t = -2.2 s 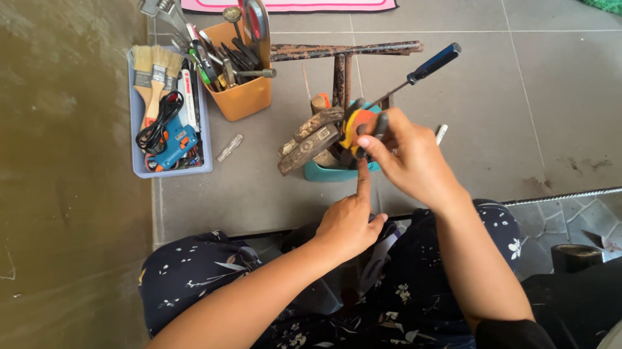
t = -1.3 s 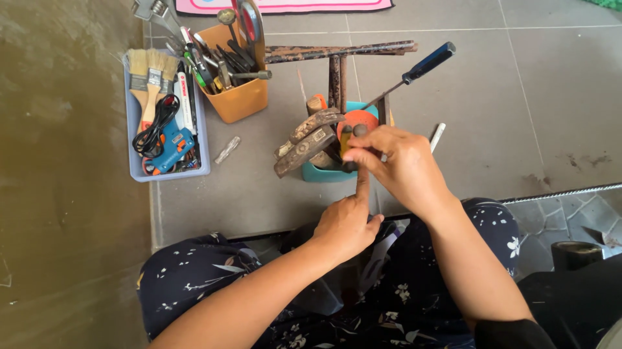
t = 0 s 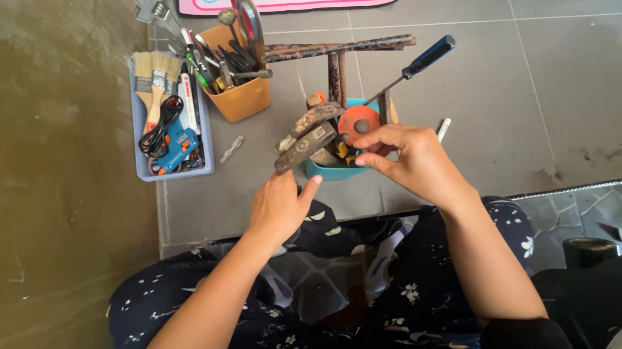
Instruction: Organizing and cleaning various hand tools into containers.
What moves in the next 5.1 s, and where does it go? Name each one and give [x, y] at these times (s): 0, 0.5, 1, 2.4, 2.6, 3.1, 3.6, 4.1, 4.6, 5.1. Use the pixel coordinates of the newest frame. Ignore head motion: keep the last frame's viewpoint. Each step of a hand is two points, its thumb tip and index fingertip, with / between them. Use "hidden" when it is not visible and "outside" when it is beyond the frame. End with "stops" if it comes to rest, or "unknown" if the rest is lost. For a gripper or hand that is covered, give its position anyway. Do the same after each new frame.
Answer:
yellow and black pliers: [347, 151] [338, 148] [336, 151] [329, 150] stops
wooden-handled putty knife: hidden [398, 127] [398, 127] [380, 114] [403, 110] [420, 129] [370, 144] [353, 140] [352, 157] [346, 161]
rusty square-headed hammer: [305, 148] [298, 138] [309, 138] [294, 141] stops
left hand: [317, 177]/[291, 170] [303, 146]/[305, 139] [312, 148]/[310, 144] [302, 168]/[292, 151] [313, 181]/[289, 153] [328, 200]/[315, 177] [331, 206]/[319, 192] [329, 208]/[317, 197] [332, 212]/[320, 199] [334, 213]/[322, 200]
right hand: [360, 159]/[357, 143] [343, 162]/[350, 150] [343, 163]/[345, 148] [376, 126]/[383, 107] [404, 108]/[412, 93] [420, 124]/[427, 107] [379, 153]/[375, 124] [355, 146]/[360, 137] [349, 176]/[340, 141] [348, 169]/[345, 150]

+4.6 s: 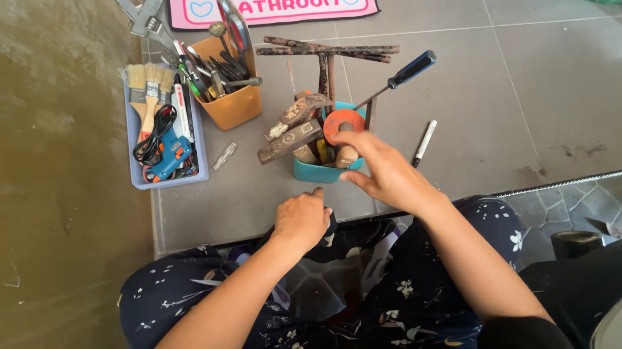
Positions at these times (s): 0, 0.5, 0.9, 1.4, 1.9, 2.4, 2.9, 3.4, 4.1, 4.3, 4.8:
wooden-handled putty knife: [346, 156] [341, 161] [325, 162] [296, 43] stops
teal plastic tool container: [328, 155] [328, 155] [328, 155] [328, 155] [328, 155] [328, 155] [328, 155] [330, 149] [303, 74] [308, 64] [308, 64]
white marker with black cap: [424, 143] [424, 143] [424, 143] [424, 143] [424, 143] [424, 143] [424, 143] [424, 143] [424, 143] [424, 143] [314, 120]
left hand: [328, 212]/[317, 199] [330, 213]/[318, 200] [335, 211]/[324, 202] [334, 213]/[323, 200] [331, 211]/[320, 202] [333, 214]/[323, 206] [334, 212]/[323, 202] [318, 195]/[300, 182] [319, 195]/[305, 179] [320, 200]/[307, 186] [322, 192]/[310, 186]
right hand: [343, 175]/[333, 140] [342, 168]/[338, 150] [325, 176]/[317, 154] [401, 141]/[395, 147] [369, 136]/[367, 133] [416, 111]/[419, 101] [342, 166]/[345, 153] [339, 170]/[346, 156] [326, 84]/[325, 58] [399, 116]/[415, 97] [335, 140]/[338, 122]

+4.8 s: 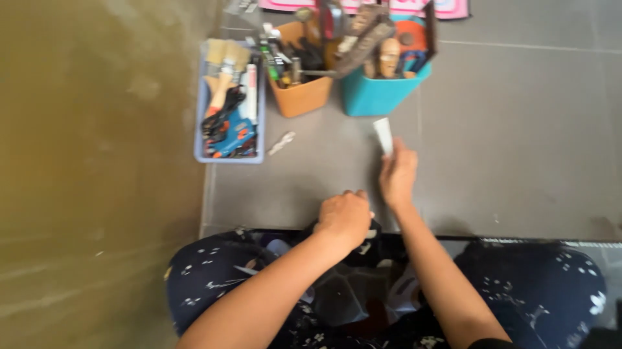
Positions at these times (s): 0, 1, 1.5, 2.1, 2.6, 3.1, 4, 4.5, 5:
white marker with black cap: [385, 141] [228, 43] [264, 148] [285, 206] [370, 184] [436, 168] [230, 83] [226, 73] [250, 85]
black cloth with cream spots: [363, 245] [363, 245] [341, 211] [404, 214] [371, 180] [360, 196] [348, 211] stops
left hand: [371, 211]/[358, 203] [345, 210]/[348, 207] [303, 133]/[302, 131] [300, 150]/[313, 154] [404, 186]/[399, 181] [413, 162]/[409, 153] [202, 46]/[207, 39] [219, 82]/[207, 77] [253, 97]/[240, 94]
right hand: [388, 158]/[396, 141] [256, 69]/[258, 74] [330, 150]/[319, 143] [490, 197]/[434, 179] [416, 158]/[427, 140] [431, 165]/[427, 142] [370, 212]/[376, 196] [364, 217]/[372, 192] [364, 224]/[374, 200]

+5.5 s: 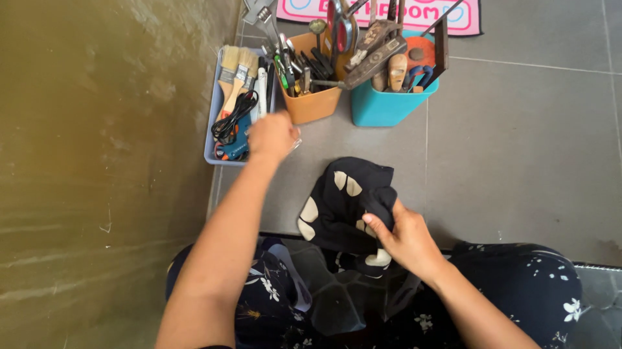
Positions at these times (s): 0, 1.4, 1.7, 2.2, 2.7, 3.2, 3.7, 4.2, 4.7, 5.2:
black cloth with cream spots: [348, 210] [356, 215] [363, 220] [376, 225] [373, 221] [410, 204] [408, 149] [401, 147] [348, 171] [285, 209]
small clear plastic piece: [296, 143] [318, 133] [318, 150] hidden hidden hidden hidden hidden hidden hidden
left hand: [297, 131]/[285, 128] [313, 131]/[319, 118] [321, 153]/[318, 143] [270, 235]/[273, 231] [284, 213]/[280, 200] [374, 194]/[378, 165] [314, 130]/[315, 97] [367, 216]/[358, 127] [359, 182]/[356, 149] [245, 146]/[242, 146]
right hand: [367, 218]/[377, 198] [381, 200]/[398, 185] [394, 200]/[415, 180] [408, 210]/[422, 206] [409, 204]/[418, 200] [529, 159]/[526, 148] [494, 176]/[504, 153] [437, 142]/[435, 137] [347, 214]/[381, 160] [247, 211]/[235, 185]

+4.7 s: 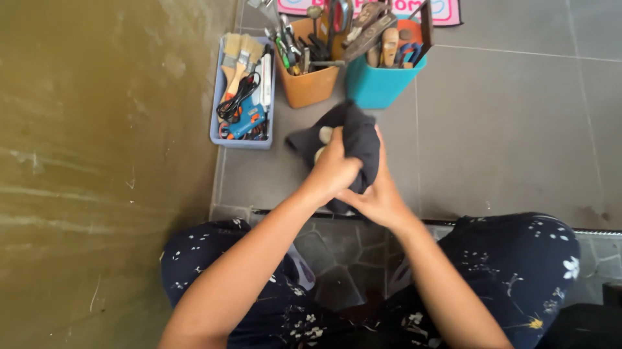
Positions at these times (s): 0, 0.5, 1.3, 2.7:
black cloth with cream spots: [340, 147] [281, 194] [393, 154] [314, 165]
lavender tray with brushes and glue gun: [244, 93] [240, 99] [240, 79] [246, 62]
left hand: [351, 156]/[346, 128] [241, 133]/[238, 135] [260, 128]/[253, 140] [282, 98]/[272, 95]
right hand: [342, 188]/[371, 134] [245, 198]/[232, 173] [391, 111]/[408, 75] [264, 182]/[265, 142]

